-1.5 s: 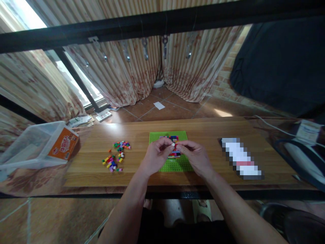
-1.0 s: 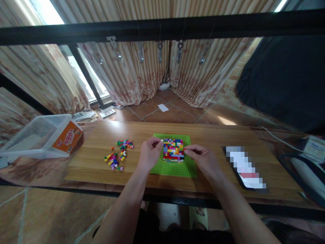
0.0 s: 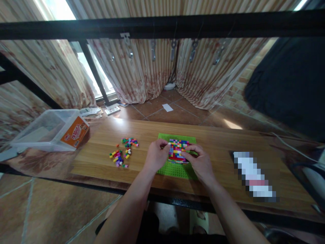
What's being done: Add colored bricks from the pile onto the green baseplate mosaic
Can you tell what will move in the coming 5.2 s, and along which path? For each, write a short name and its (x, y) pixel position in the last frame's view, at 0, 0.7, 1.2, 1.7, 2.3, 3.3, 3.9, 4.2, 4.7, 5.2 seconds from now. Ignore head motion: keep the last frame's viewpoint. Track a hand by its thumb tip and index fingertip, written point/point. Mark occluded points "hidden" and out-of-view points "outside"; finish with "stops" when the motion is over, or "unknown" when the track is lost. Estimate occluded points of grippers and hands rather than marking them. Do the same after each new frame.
small white brick: (169, 144) (169, 144) (170, 144) (170, 143) (183, 148) (186, 146) (169, 142) hidden hidden hidden
left hand: (169, 146)/(171, 149) (168, 146)/(171, 149) (168, 146)/(171, 148) (169, 146)/(171, 148) (183, 151)/(183, 147) (187, 152)/(185, 155) (168, 144)/(169, 147) stops
right hand: (182, 152)/(184, 151) (183, 151)/(184, 149) (182, 150)/(184, 148) (184, 149)/(183, 148) (186, 149)/(183, 148) (189, 150)/(187, 149) (191, 150)/(189, 151) (187, 153)/(185, 154) (184, 153)/(182, 153) (189, 150)/(187, 150)

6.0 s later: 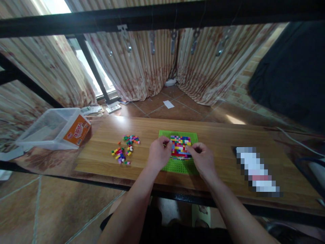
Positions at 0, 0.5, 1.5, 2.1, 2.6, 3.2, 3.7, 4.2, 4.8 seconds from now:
small light blue brick: hidden hidden (197, 141) (189, 147) (192, 143) hidden hidden hidden hidden
left hand: (170, 143)/(172, 145) (171, 142)/(174, 144) (176, 141)/(178, 140) (172, 143)/(172, 139) stops
right hand: (186, 146)/(190, 151) (190, 143)/(191, 148) (198, 143)/(196, 144) (189, 148)/(189, 149) (192, 143)/(191, 148) (187, 143)/(189, 150) (187, 143)/(190, 151) (187, 144)/(189, 150) (188, 147)/(188, 149)

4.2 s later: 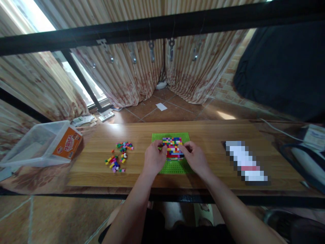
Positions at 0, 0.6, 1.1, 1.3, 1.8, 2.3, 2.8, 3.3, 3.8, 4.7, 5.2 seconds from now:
left hand: (165, 147)/(164, 143) (165, 147)/(165, 143) (165, 147)/(164, 143) (165, 147)/(164, 143) (165, 146)/(165, 140) (164, 146)/(164, 137) (168, 140)/(168, 138) (169, 143)/(168, 141) (174, 145)/(171, 142) (176, 146)/(171, 140) (140, 156)/(143, 156)
right hand: (179, 145)/(182, 151) (180, 147)/(181, 149) (179, 147)/(183, 149) (179, 147)/(183, 149) (178, 147)/(179, 147) (178, 145)/(179, 145) (178, 143)/(177, 135) (178, 143)/(176, 138) (179, 143)/(177, 140) (180, 144)/(179, 140) (180, 144)/(180, 140)

